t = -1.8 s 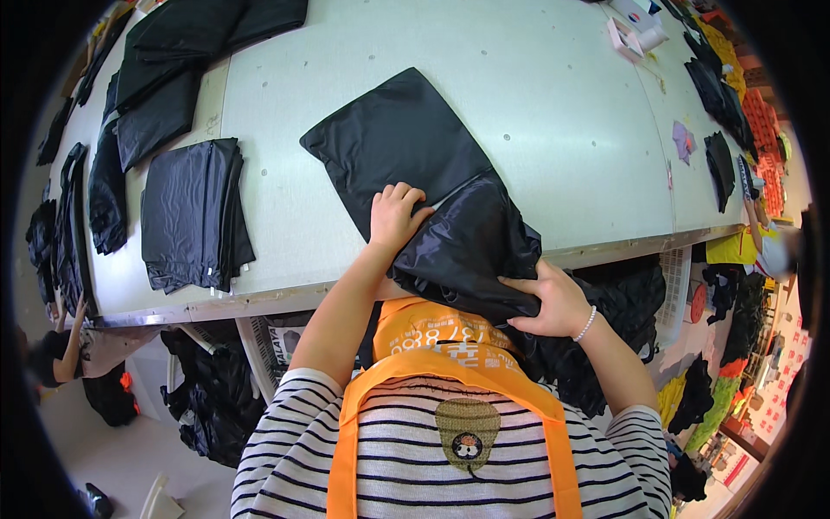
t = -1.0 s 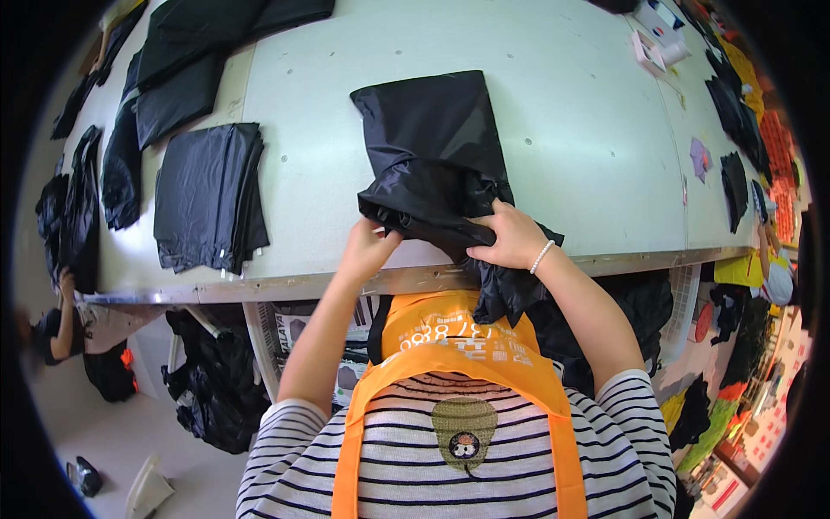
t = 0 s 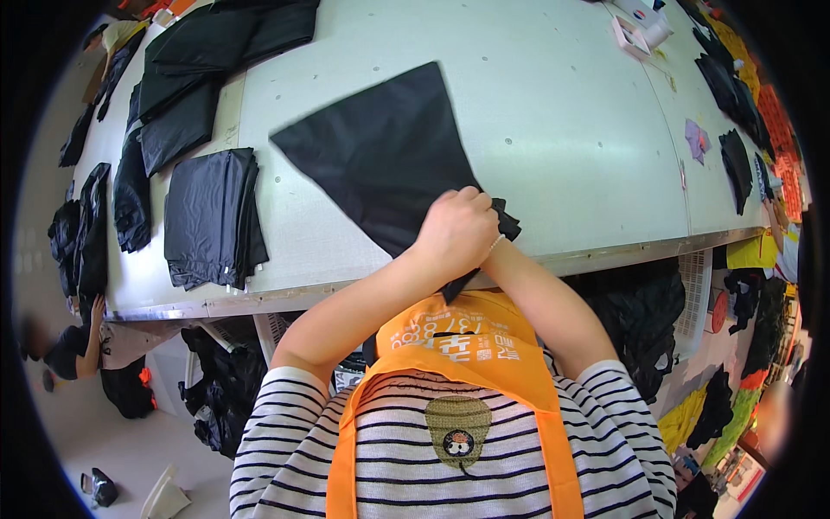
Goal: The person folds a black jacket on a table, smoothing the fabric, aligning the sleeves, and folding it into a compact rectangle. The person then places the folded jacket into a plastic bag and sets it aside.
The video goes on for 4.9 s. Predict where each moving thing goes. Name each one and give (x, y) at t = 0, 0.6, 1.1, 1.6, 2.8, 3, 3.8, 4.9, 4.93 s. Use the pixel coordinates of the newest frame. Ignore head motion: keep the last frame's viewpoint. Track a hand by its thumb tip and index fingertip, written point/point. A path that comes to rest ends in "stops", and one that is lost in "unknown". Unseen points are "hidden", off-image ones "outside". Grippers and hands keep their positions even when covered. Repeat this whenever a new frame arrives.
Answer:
folded black jacket: (490, 234) (468, 218) (423, 140) (450, 139) (473, 130) (496, 116) (441, 161) hidden hidden
black printed plastic bag: (389, 156) (493, 108) (415, 115) (440, 120) (451, 120) (465, 130) (447, 121) (469, 146) (467, 145)
left hand: (486, 224)/(485, 212) (412, 212)/(426, 170) (406, 197)/(416, 178) (440, 171)/(420, 118) (455, 178)/(469, 114) (473, 158)/(491, 106) (476, 173)/(483, 166) (514, 178)/(516, 169) (516, 177)/(520, 169)
right hand: (460, 207)/(466, 208) (516, 126)/(497, 126) (389, 236)/(390, 210) (461, 190)/(445, 201) (473, 193)/(462, 184) (521, 179)/(531, 155) (535, 173)/(533, 175) (501, 229)/(503, 232) (501, 228)/(502, 229)

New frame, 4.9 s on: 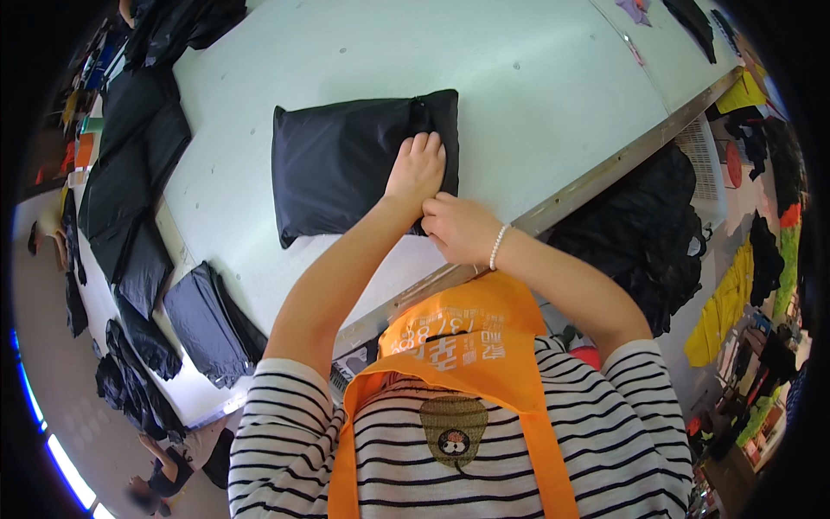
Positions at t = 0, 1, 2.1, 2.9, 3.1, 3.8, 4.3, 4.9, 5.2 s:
black printed plastic bag: (361, 166) (388, 186) (391, 190) (386, 175) (374, 172) (416, 264) (389, 355) (390, 347) hidden
left hand: (431, 163)/(432, 151) (396, 104)/(395, 97) (406, 98)/(404, 105) (403, 90)/(394, 100) (404, 92)/(391, 97) (388, 344)/(365, 354) (413, 402)/(416, 409) (391, 364)/(381, 363) (439, 275)/(412, 261)
right hand: (434, 232)/(437, 232) (416, 105)/(417, 92) (415, 98)/(417, 99) (453, 248)/(455, 242) (474, 220)/(470, 229) (439, 242)/(429, 211) (406, 355)/(390, 336) (530, 311)/(531, 304) (633, 284)/(639, 283)

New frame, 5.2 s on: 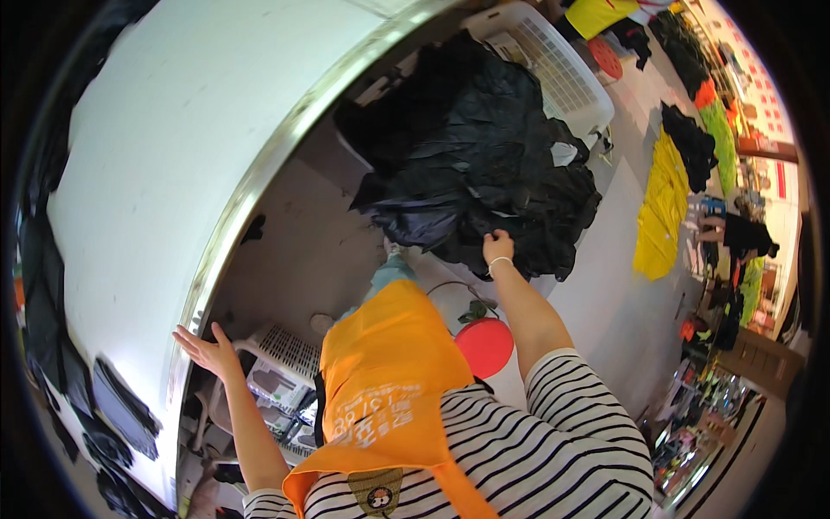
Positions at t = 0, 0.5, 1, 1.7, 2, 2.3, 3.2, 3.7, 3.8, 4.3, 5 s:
black hooded jacket: (486, 182) (515, 158) (517, 137) (524, 117) (376, 137) (320, 235) (214, 286) (229, 271) (129, 269) (60, 232) (170, 188)
left hand: (213, 326)/(182, 324) (227, 311)/(189, 294) (481, 149)/(468, 123) (406, 115)/(407, 118) (365, 92)/(365, 79) (217, 140)/(214, 114) (133, 412)/(112, 393) (106, 429)/(91, 400) unknown
right hand: (483, 234)/(494, 229) (555, 175)/(551, 168) (497, 139)/(486, 130) (496, 137)/(495, 125) (450, 332)/(392, 333) (471, 511)/outside unknown

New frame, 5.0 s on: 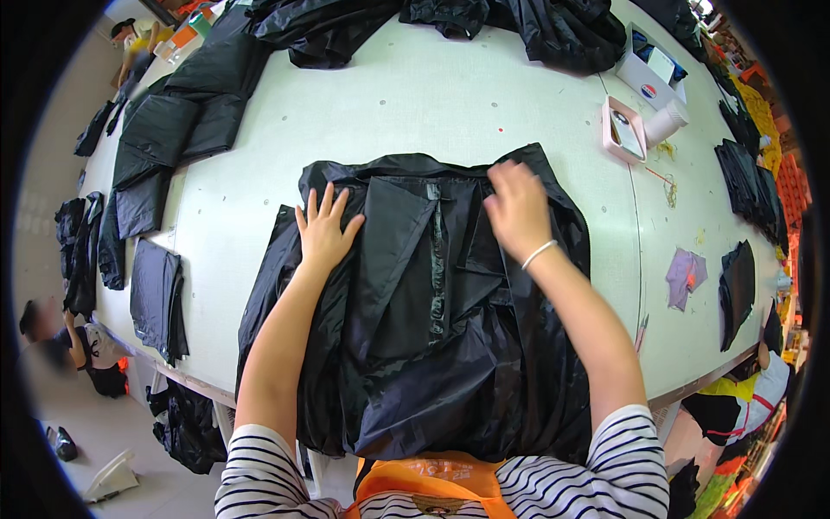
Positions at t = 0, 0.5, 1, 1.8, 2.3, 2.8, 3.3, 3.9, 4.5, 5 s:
black hooded jacket: (418, 311) (401, 334) (397, 342) (419, 342) (426, 327) (429, 332) (407, 340) (394, 341) stops
left hand: (358, 219)/(343, 190) (327, 249)/(320, 218) (384, 380)/(356, 373) (350, 359)/(356, 349) (364, 356)/(381, 363) (367, 371)/(372, 358) (307, 321)/(307, 285) (382, 323)/(387, 318) (368, 309)/(368, 301) (390, 323)/(389, 320)
right hand: (486, 202)/(495, 172) (425, 309)/(430, 274) (500, 280)/(513, 266) (395, 373)/(381, 354) (386, 386)/(383, 360) (381, 352)/(386, 355) (477, 329)/(458, 307) (514, 276)/(528, 288) (533, 238)/(550, 252) (410, 321)/(413, 306)

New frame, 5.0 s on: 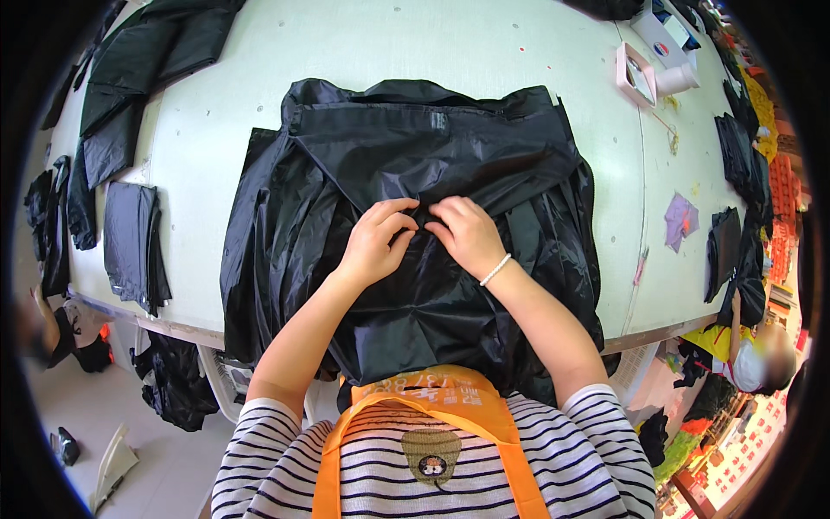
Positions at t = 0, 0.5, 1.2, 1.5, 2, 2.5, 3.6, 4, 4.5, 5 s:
black hooded jacket: (415, 244) (425, 239) (422, 235) (416, 232) (414, 226) (414, 224) (410, 221) (414, 219) stops
left hand: (410, 230)/(411, 225) (401, 211)/(409, 177) (448, 241)/(433, 198) (319, 162)/(292, 162) (412, 189)/(432, 164) (406, 167)/(414, 161) (412, 187)/(412, 175) (412, 175)/(415, 162) (412, 149)/(414, 133) (379, 84)/(379, 77)
right hand: (431, 228)/(435, 212) (438, 250)/(437, 241) (547, 197)/(557, 192) (527, 175)/(540, 165) (429, 193)/(430, 170) (435, 180)/(443, 181) (426, 186)/(428, 175) (427, 175)/(430, 165) (425, 150)/(428, 140) (428, 128)/(430, 129)

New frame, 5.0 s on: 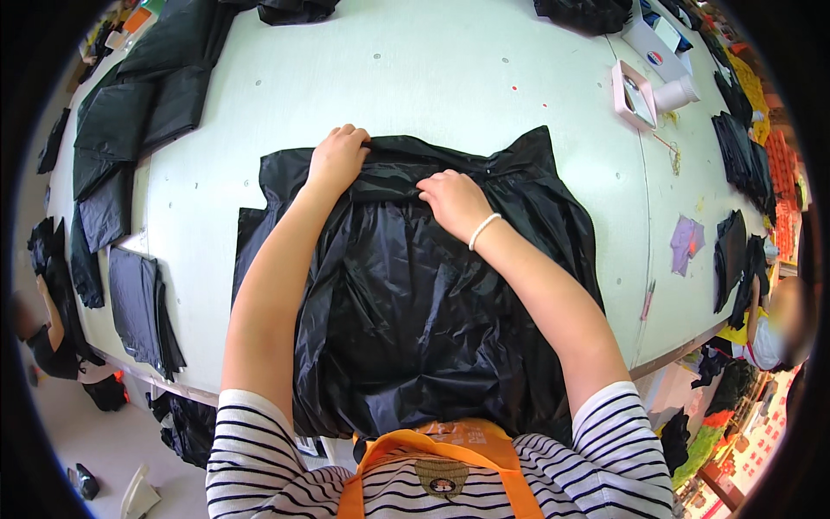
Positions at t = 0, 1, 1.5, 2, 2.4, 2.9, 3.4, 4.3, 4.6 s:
black hooded jacket: (415, 285) (423, 273) (431, 266) (435, 270) (434, 272) (438, 279) (431, 282) (414, 280) (420, 277)
left hand: (367, 148)/(366, 139) (454, 179)/(449, 146) (485, 179)/(481, 145) (491, 168)/(473, 156) (491, 150)/(477, 153) (441, 139)/(429, 142) (415, 161)/(406, 169) (421, 164)/(413, 165) (401, 143)/(389, 147)
right hand: (423, 195)/(425, 195) (464, 162)/(463, 132) (493, 161)/(496, 149) (500, 157)/(505, 154) (505, 160)/(509, 156) (511, 155)/(514, 153) (492, 153)/(487, 144) (409, 149)/(410, 148) (445, 158)/(435, 140)

